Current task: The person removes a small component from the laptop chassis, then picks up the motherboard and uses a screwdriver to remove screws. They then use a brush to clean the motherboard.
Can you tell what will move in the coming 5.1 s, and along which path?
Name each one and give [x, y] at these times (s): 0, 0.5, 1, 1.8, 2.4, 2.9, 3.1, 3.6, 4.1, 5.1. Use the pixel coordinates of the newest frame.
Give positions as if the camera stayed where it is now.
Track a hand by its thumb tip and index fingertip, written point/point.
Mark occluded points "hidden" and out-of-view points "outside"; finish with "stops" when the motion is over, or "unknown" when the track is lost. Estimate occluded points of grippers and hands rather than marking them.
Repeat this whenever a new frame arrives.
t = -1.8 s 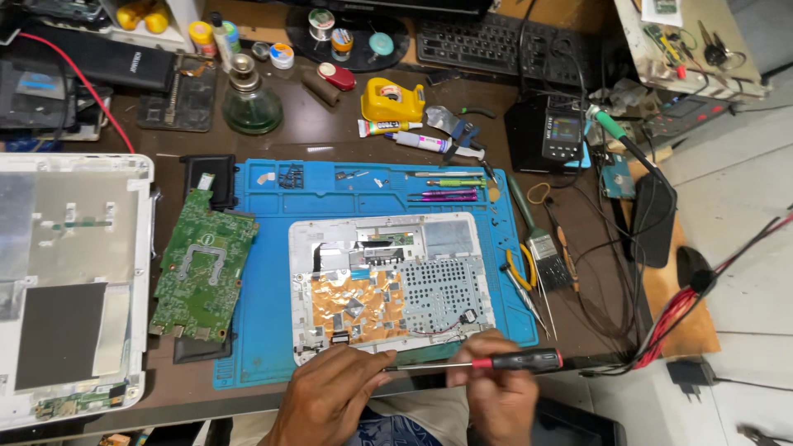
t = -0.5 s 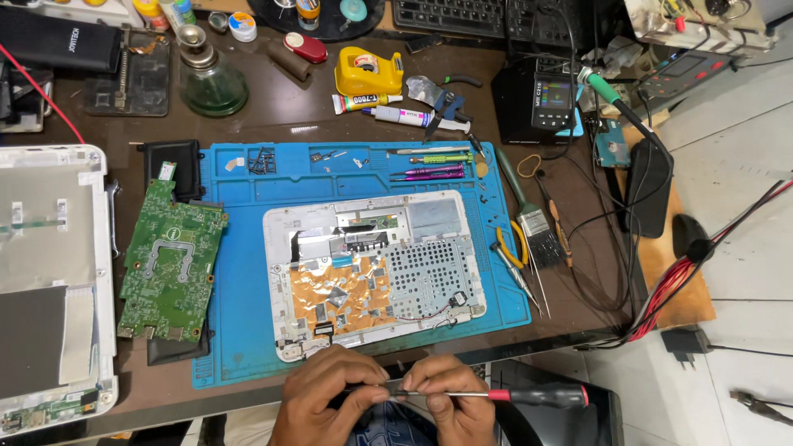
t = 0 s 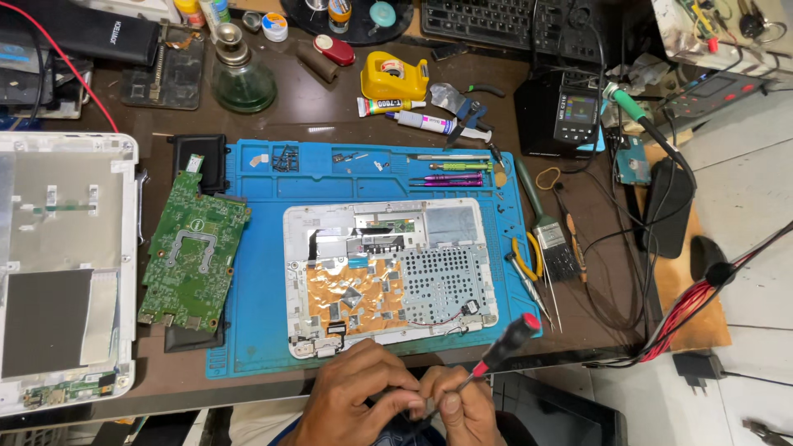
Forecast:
red and black screwdriver: [482, 368] [461, 325] [544, 341] [610, 263] [568, 226] [572, 227] [571, 228] [566, 232] [566, 232] [578, 230]
green laptop motherboard: [193, 254] [193, 254] [193, 254] [193, 254] [193, 254] [193, 254] [193, 254] [193, 254] [193, 254] [201, 235]
left hand: [423, 399]/[418, 397] [456, 411]/[450, 406] [444, 400]/[438, 394] [308, 352]/[318, 335] [350, 362]/[356, 345] outside outside [218, 358]/[220, 335] [289, 340]/[304, 323] [266, 274]/[199, 210]
right hand: [450, 397]/[434, 406] [452, 365]/[428, 379] [492, 364]/[470, 369] [594, 297]/[589, 300] [580, 267]/[579, 244] [592, 281]/[591, 255] [594, 282]/[592, 258] [545, 288]/[540, 270] [487, 303]/[480, 290] [556, 306]/[560, 302]

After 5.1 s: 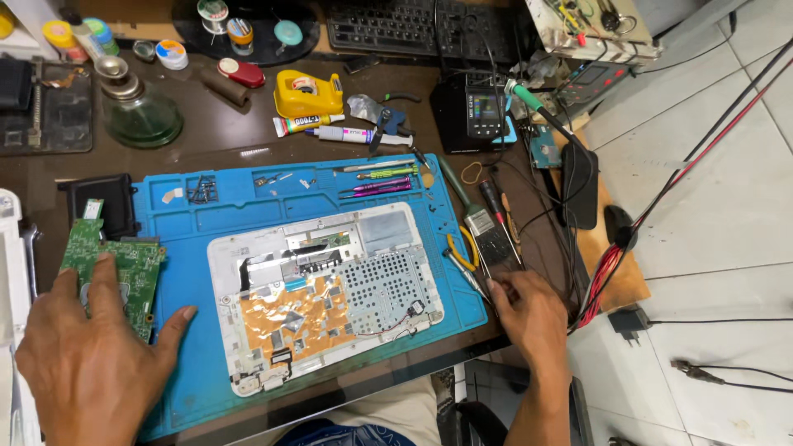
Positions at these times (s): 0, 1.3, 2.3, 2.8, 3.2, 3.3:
red and black screwdriver: [501, 218] [507, 217] [530, 204] [662, 283] [512, 290] [503, 285]
green laptop motherboard: [111, 285] [312, 257] [302, 256] [334, 304] [344, 297] [349, 296]
left hand: [194, 314]/[104, 259] [292, 249]/[355, 244] [282, 239]/[285, 250] [343, 295]/[348, 243] [341, 290]/[345, 241] [343, 288]/[347, 240]
right hand: [494, 292]/[498, 288] [530, 270]/[536, 269] [545, 258]/[555, 262] [560, 309]/[554, 301] [436, 309]/[427, 302] [436, 308]/[428, 300]

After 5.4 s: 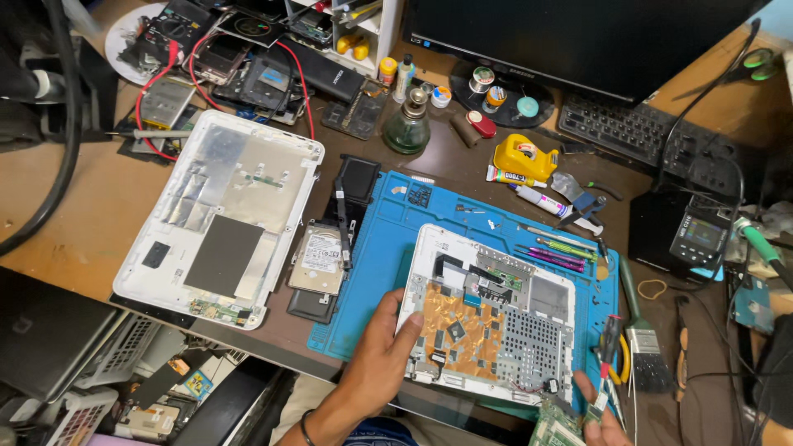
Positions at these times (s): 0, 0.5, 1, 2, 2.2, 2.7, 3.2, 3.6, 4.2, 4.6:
red and black screwdriver: hidden [645, 373] [628, 363] [590, 333] [587, 340] [704, 393] [652, 385] [618, 349] [550, 286] [556, 295]
green laptop motherboard: hidden [580, 413] [537, 419] [485, 324] [485, 327] [488, 331] [490, 325] [481, 323] [496, 330] [508, 333]
white laptop chassis with copper foil: [489, 317] [266, 230] [201, 210] [240, 201] [248, 199] stops
left hand: [419, 320]/[424, 297] [168, 314]/[156, 286] [132, 274]/[136, 268] unknown

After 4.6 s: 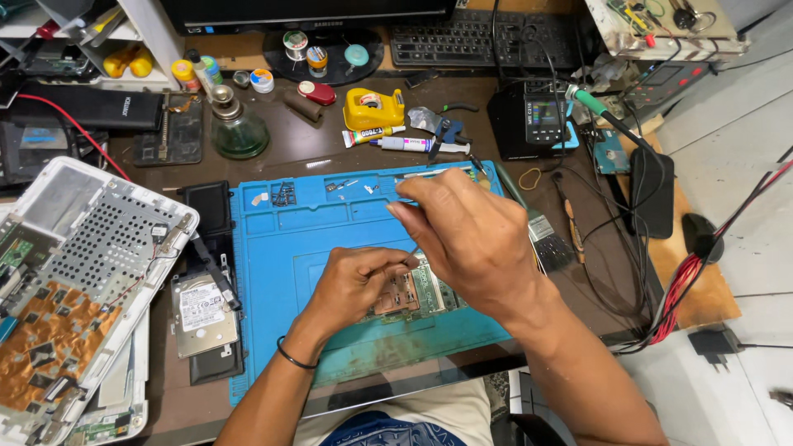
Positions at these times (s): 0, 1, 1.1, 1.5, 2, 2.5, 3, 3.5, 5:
red and black screwdriver: [421, 243] [432, 224] [428, 223] [431, 228] [407, 232] [427, 233] [407, 235] [429, 236] [431, 246]
left hand: [403, 272]/[415, 270] [406, 278]/[405, 277] [404, 278]/[410, 277] [408, 279]/[399, 283] [401, 277]/[399, 283] [404, 278]/[412, 275] [400, 282]/[402, 273] [402, 281]/[402, 282] [405, 284]/[399, 282]
right hand: [397, 214]/[405, 199] [419, 231]/[445, 166] [427, 229]/[448, 167] [418, 233]/[437, 173] [412, 251]/[421, 195] [441, 240]/[442, 198] [395, 253]/[434, 207] [406, 252]/[416, 220] [411, 259]/[416, 246]

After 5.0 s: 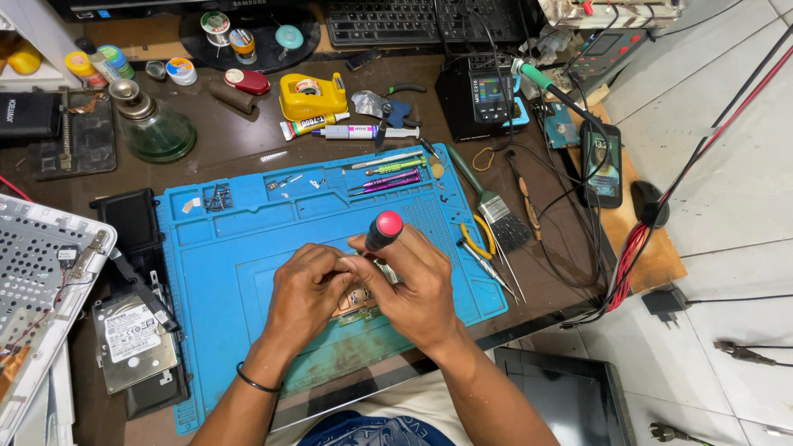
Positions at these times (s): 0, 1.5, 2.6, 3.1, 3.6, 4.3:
red and black screwdriver: [377, 242] [428, 219] [400, 233] [406, 223] [403, 218] [400, 226]
left hand: [357, 282]/[350, 281] [335, 275]/[352, 246] [365, 273]/[368, 272] [367, 272]/[370, 268] [372, 273]/[376, 264] [368, 275]/[370, 270]
right hand: [349, 260]/[352, 246] [404, 236]/[400, 227] [377, 262]/[364, 248] [384, 246]/[375, 216] [385, 245]/[379, 214] [376, 253]/[374, 224]

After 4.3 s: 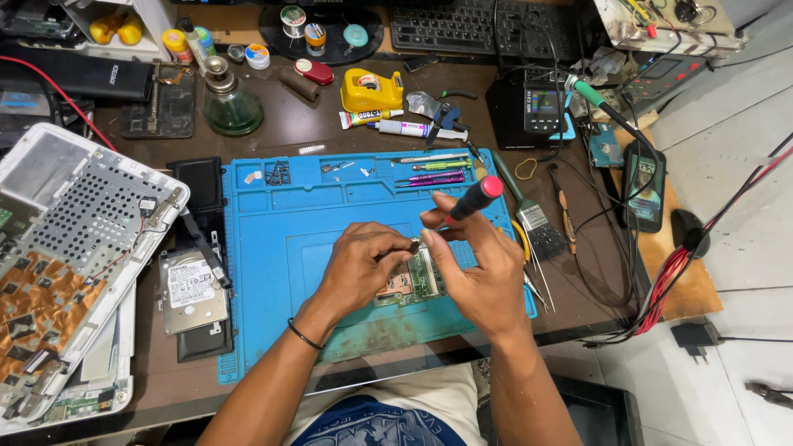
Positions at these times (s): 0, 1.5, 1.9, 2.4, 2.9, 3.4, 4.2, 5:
red and black screwdriver: [454, 217] [455, 260] [461, 263] [449, 256] [460, 239] [450, 229] [448, 233] [445, 239]
left hand: [412, 263]/[414, 258] [415, 289]/[419, 284] [413, 293]/[420, 288] [416, 293]/[410, 288] [418, 291]/[411, 287] [415, 288]/[411, 286] [409, 294]/[398, 288] [406, 292]/[400, 287]
right hand: [435, 235]/[437, 208] [426, 274]/[420, 262] [434, 279]/[422, 249] [418, 279]/[432, 266] [426, 263]/[427, 239] [427, 258]/[427, 233] [419, 255]/[422, 245] [416, 257]/[421, 250]

